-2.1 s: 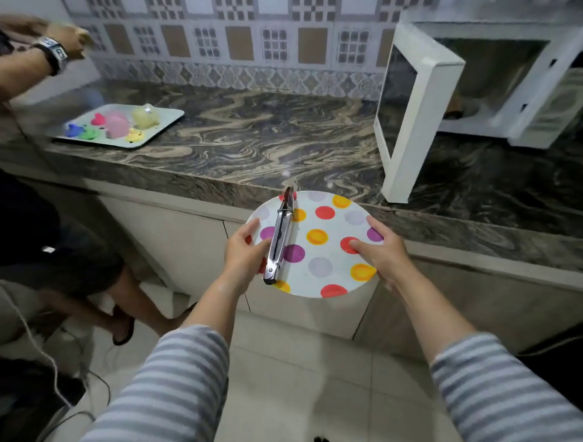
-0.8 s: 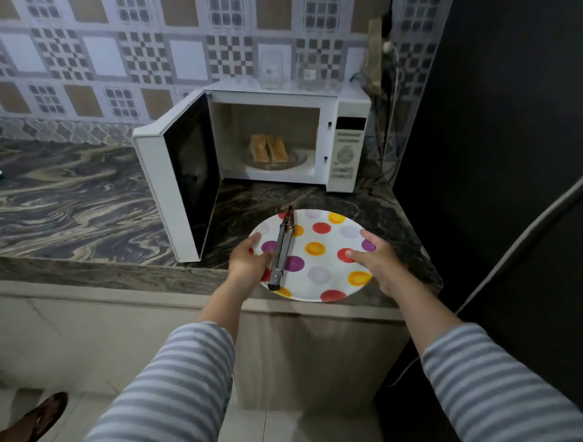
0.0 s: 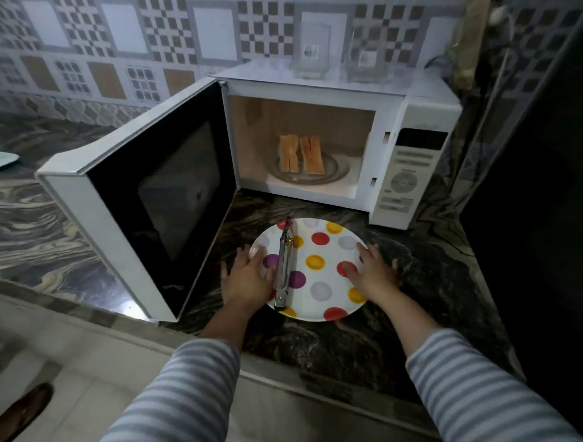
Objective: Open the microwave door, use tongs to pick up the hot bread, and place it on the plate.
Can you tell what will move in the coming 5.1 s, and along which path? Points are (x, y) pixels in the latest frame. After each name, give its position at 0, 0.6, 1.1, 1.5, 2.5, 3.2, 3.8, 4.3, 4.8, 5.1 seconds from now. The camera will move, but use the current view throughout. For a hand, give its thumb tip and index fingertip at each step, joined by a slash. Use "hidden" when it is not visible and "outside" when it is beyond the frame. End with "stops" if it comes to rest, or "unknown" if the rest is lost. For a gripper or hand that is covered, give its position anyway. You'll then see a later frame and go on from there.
white polka-dot plate: (311, 268) (305, 254) stops
metal tongs: (285, 262) (285, 262) (291, 248) (309, 241) (320, 250) (312, 250) (328, 174) (318, 169) (328, 177) (322, 233)
stack of bread slices: (312, 155) (312, 155) (312, 155) (312, 155) (312, 155) (312, 155) (312, 155) (312, 154) (325, 159) (310, 209)
left hand: (271, 263)/(263, 244) (270, 266)/(259, 240) (268, 264)/(257, 239) (270, 264)/(256, 237) (308, 252)/(316, 241) (302, 251)/(311, 240) (269, 260)/(249, 238) (270, 258)/(251, 232) (259, 254)/(248, 232) (257, 255)/(247, 233)
right hand: (344, 260)/(357, 242) (317, 238)/(323, 227) (293, 259)/(304, 255) (324, 255)/(327, 252) (334, 262)/(335, 233) (323, 258)/(325, 252) (324, 185)/(338, 193) (325, 179)/(328, 185) (326, 184)/(337, 192) (323, 247)/(330, 247)

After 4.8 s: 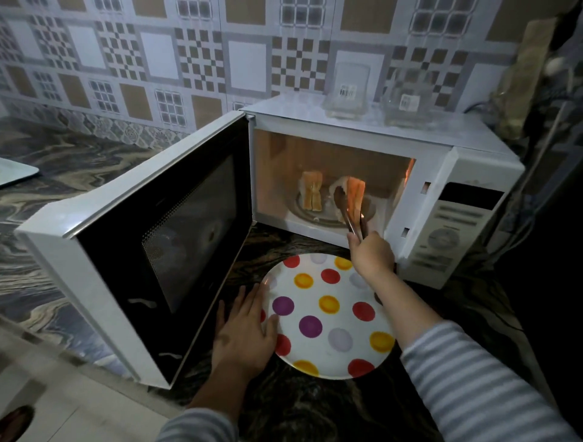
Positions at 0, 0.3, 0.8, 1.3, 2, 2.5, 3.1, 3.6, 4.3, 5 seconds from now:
metal tongs: (354, 221) (347, 290) (324, 340) (340, 241) (315, 202) (354, 245) (365, 316) (390, 297) (374, 288) (365, 302)
stack of bread slices: (352, 200) (333, 259) (307, 299) (307, 304) stops
stack of bread slices: (311, 190) (311, 190) (311, 190) (311, 190) (312, 188) (346, 226) (356, 296) (368, 326) stops
left hand: (272, 308)/(261, 278) (270, 308)/(260, 279) (262, 310)/(249, 282) (264, 309)/(250, 280) (266, 307)/(251, 275) (270, 307)/(252, 279) (268, 307)/(251, 280) (300, 316)/(280, 267) (291, 320)/(318, 275) (354, 313)/(350, 275)
right hand: (353, 231)/(363, 240) (348, 311)/(354, 308) (331, 363)/(344, 345) (340, 256)/(357, 268) (316, 208)/(326, 212) (361, 265)/(365, 267) (371, 336)/(381, 323) (403, 329)/(405, 306) (398, 334)/(405, 277) (380, 307)/(375, 280)

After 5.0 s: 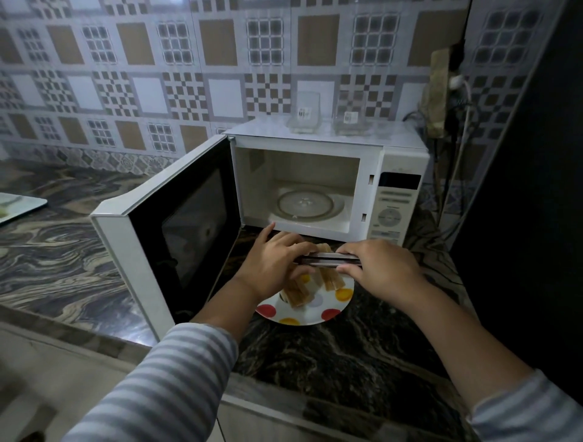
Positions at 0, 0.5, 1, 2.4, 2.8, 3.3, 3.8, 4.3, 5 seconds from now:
white polka-dot plate: (301, 285) (301, 285) (301, 285) (310, 289) (309, 341) outside outside outside (108, 247)
metal tongs: (324, 260) (280, 266) (254, 290) (264, 290) (224, 407) hidden hidden outside outside
stack of bread slices: (296, 289) (296, 289) (296, 289) (297, 280) (290, 325) outside outside outside (93, 241)
stack of bread slices: (330, 276) (330, 276) (330, 276) (333, 279) (337, 346) outside outside outside (103, 235)
left hand: (315, 266)/(314, 245) (262, 294)/(229, 273) (264, 302)/(233, 280) (269, 275)/(261, 265) (259, 325)/(263, 304) outside outside outside (69, 239)/(79, 230)
right hand: (333, 260)/(330, 245) (303, 273)/(306, 261) (276, 307)/(290, 299) (357, 293)/(367, 271) (362, 344)/(375, 310) outside outside (7, 397)/(45, 339) (135, 249)/(139, 227)

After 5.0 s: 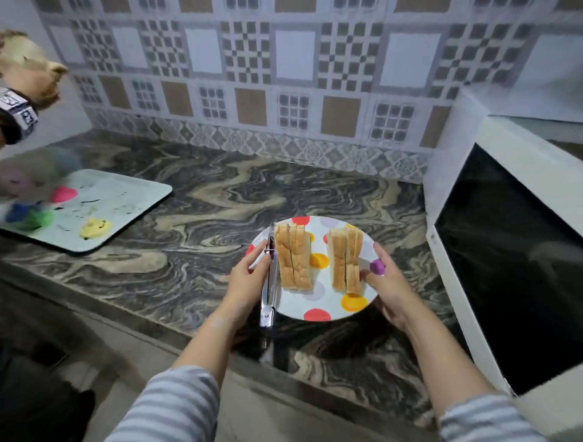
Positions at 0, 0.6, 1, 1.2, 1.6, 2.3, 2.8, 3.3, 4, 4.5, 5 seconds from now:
white polka-dot plate: (317, 267) (318, 233) stops
metal tongs: (270, 276) (288, 232) stops
stack of bread slices: (294, 257) (306, 222) stops
stack of bread slices: (345, 260) (343, 231) stops
white microwave door with dark window: (519, 264) (519, 264) (519, 264) (519, 264) (519, 264) (523, 282) (558, 261) outside (575, 208) (575, 205) (573, 204)
left hand: (268, 253)/(268, 239) (285, 219)/(286, 211) (285, 223)/(286, 215) (285, 224)/(286, 216) (286, 221)/(280, 209) (504, 164)/(526, 131) outside outside outside outside outside
right hand: (356, 272)/(356, 242) (360, 240)/(374, 224) (360, 242)/(366, 227) (360, 242)/(367, 228) (359, 241)/(367, 227) (512, 182)/(535, 121) outside outside outside outside outside

